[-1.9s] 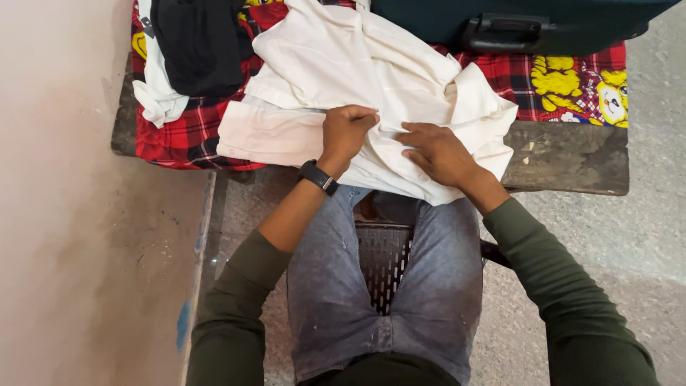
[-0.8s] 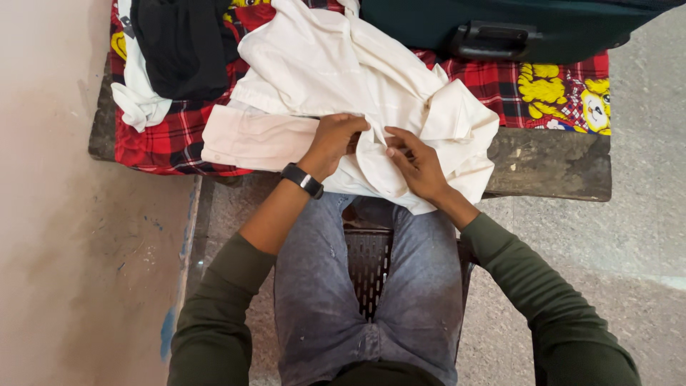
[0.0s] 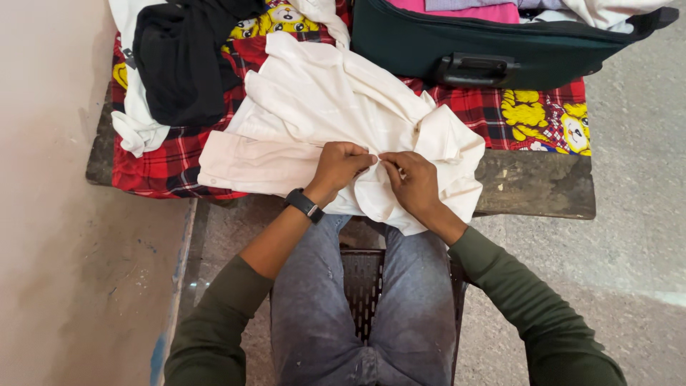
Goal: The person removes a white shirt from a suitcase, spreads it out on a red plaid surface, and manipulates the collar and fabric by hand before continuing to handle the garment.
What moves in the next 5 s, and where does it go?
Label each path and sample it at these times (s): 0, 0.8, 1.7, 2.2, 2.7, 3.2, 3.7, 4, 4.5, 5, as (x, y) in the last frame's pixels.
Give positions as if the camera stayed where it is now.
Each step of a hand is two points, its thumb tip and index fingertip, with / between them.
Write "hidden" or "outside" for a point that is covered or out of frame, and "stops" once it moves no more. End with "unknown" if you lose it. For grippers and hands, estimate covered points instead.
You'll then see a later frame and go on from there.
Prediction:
left hand: (373, 159)/(369, 164) (374, 156)/(370, 159) (363, 160)/(361, 155) (360, 139)/(351, 149) (357, 135)/(354, 148) (361, 143)/(353, 143) (380, 154)/(371, 157) (379, 154)/(373, 155) (383, 156)/(375, 156) (372, 151)/(367, 152)
right hand: (385, 163)/(383, 155) (380, 170)/(378, 159) (397, 153)/(395, 139) (397, 149)/(390, 147) (401, 151)/(398, 146) (405, 152)/(404, 141) (385, 158)/(386, 149) (388, 159)/(387, 151) (392, 158)/(388, 154) (400, 154)/(396, 149)

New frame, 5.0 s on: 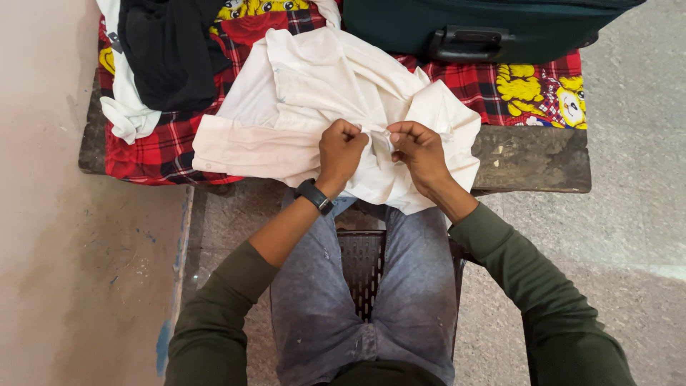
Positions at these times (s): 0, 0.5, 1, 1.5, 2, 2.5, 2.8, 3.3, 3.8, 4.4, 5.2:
white button-up shirt: (347, 110) (349, 112) (348, 108) (348, 109) (349, 110) (348, 109) (350, 109) (349, 112) (351, 110) (352, 116) (328, 100)
left hand: (364, 134)/(359, 135) (373, 132)/(373, 133) (366, 135)/(357, 141) (374, 128)/(375, 134) (377, 139)/(375, 136) (379, 135)/(377, 138) (380, 137)/(374, 140) (377, 138)/(376, 138) (372, 127)/(362, 131) (321, 97)/(325, 100) (216, 64)/(173, 65)
right hand: (392, 136)/(389, 131) (397, 138)/(389, 129) (407, 123)/(401, 137) (401, 139)/(404, 119) (386, 141)/(392, 135) (388, 137)/(393, 135) (388, 138)/(391, 136) (388, 138)/(390, 137) (421, 119)/(423, 116) (439, 99)/(434, 106) (436, 112)/(447, 88)

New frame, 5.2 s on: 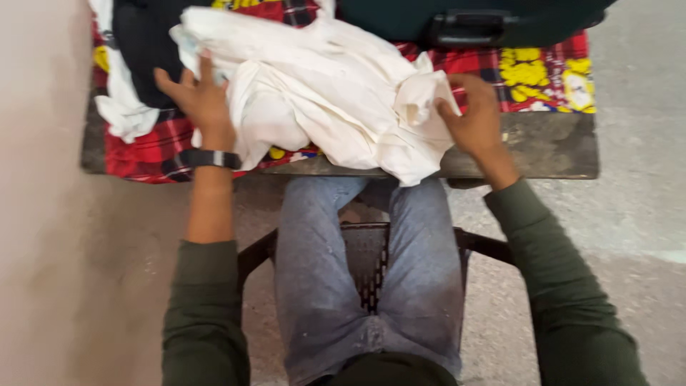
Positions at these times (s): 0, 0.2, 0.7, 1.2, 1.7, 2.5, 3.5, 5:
white button-up shirt: (327, 91) (328, 92) (331, 88) (334, 91) (336, 96) (334, 94) (334, 89) (372, 93)
left hand: (212, 57)/(170, 59) (293, 78)/(254, 52) (369, 152)/(369, 127) (375, 157)/(386, 123) (381, 164)/(371, 139) (384, 161)/(386, 131) (356, 102)/(358, 108) (336, 105)/(319, 80)
right hand: (438, 102)/(449, 76) (421, 132)/(437, 77) (470, 91)/(464, 86) (488, 93)/(498, 88) (496, 84)/(499, 77) (496, 75)/(496, 68) (465, 90)/(476, 104) (524, 68)/(538, 65)

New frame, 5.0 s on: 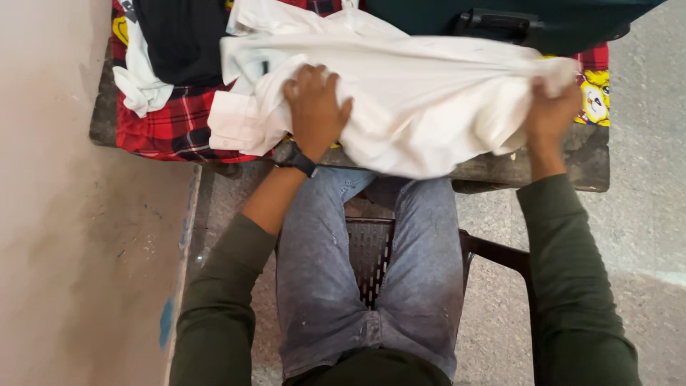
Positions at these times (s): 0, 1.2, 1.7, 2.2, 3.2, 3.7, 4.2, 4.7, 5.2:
white button-up shirt: (386, 91) (389, 79) (397, 80) (398, 84) (398, 86) (397, 86) (392, 88) stops
left hand: (350, 100)/(335, 74) (317, 95)/(301, 73) (392, 134)/(388, 119) (404, 140)/(394, 103) (366, 93)/(358, 87) (383, 106)/(376, 85) (374, 119)/(378, 115) (364, 119)/(340, 76) (361, 105)/(349, 109)
right hand: (538, 77)/(553, 75) (541, 77)/(538, 75) (410, 138)/(423, 89) (471, 93)/(443, 79) (440, 112)/(454, 95) (409, 131)/(415, 113) (418, 135)/(425, 91) (415, 144)/(411, 149) (432, 119)/(442, 91)

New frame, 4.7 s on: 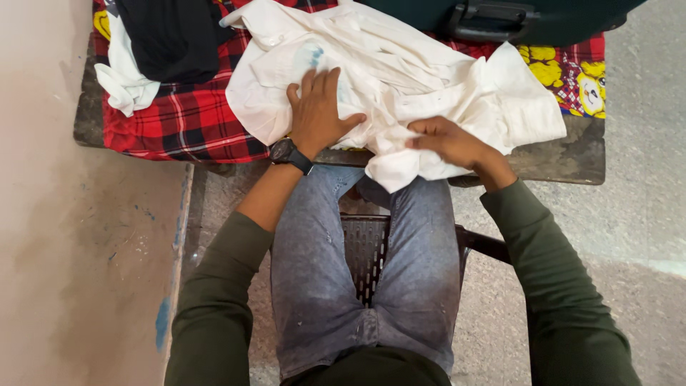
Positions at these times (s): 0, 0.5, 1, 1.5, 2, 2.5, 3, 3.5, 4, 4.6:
white button-up shirt: (386, 91) (386, 88) (387, 102) (384, 108) (378, 116) (375, 125) (388, 128) (379, 139) (371, 131) (366, 128)
left hand: (361, 116)/(336, 73) (357, 102)/(346, 106) (311, 85)/(286, 62) (304, 90)/(277, 39) (325, 96)/(323, 90) (339, 108)/(330, 105) (385, 132)/(374, 83) (374, 120)/(361, 126) (363, 89)/(334, 45) (322, 103)/(307, 64)
right hand: (412, 141)/(408, 146) (429, 116)/(438, 87) (523, 63)/(523, 73) (435, 117)/(436, 93) (426, 108)/(450, 60) (434, 100)/(430, 103) (427, 118)/(426, 112) (425, 135)/(403, 124) (401, 133)/(411, 123) (433, 94)/(420, 105)

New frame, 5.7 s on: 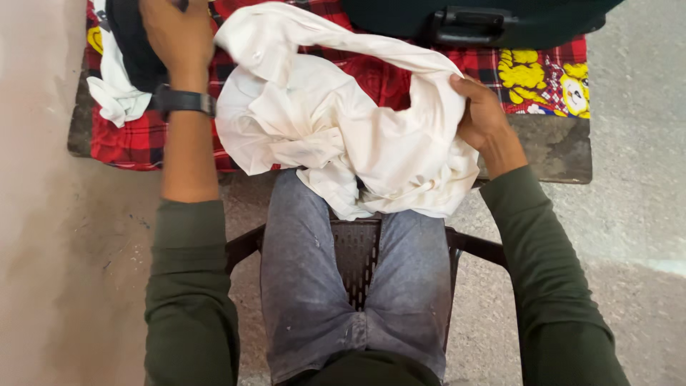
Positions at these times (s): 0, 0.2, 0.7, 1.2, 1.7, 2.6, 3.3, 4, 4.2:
white button-up shirt: (359, 123) (362, 123) (365, 125) (355, 117) (354, 123) (363, 126) (366, 140) stops
left hand: outside (288, 59)/(268, 24) (292, 62)/(291, 58) outside (284, 100)/(274, 70) (302, 53)/(302, 60) (369, 125)/(373, 87) (358, 102)/(357, 100) (351, 91)/(354, 90)
right hand: (453, 80)/(437, 72) (444, 87)/(443, 70) (482, 83)/(455, 72) (462, 83)/(455, 79) (454, 93)/(467, 78) (450, 96)/(465, 68) (375, 142)/(386, 91) (400, 106)/(409, 91) (392, 112)/(403, 94)

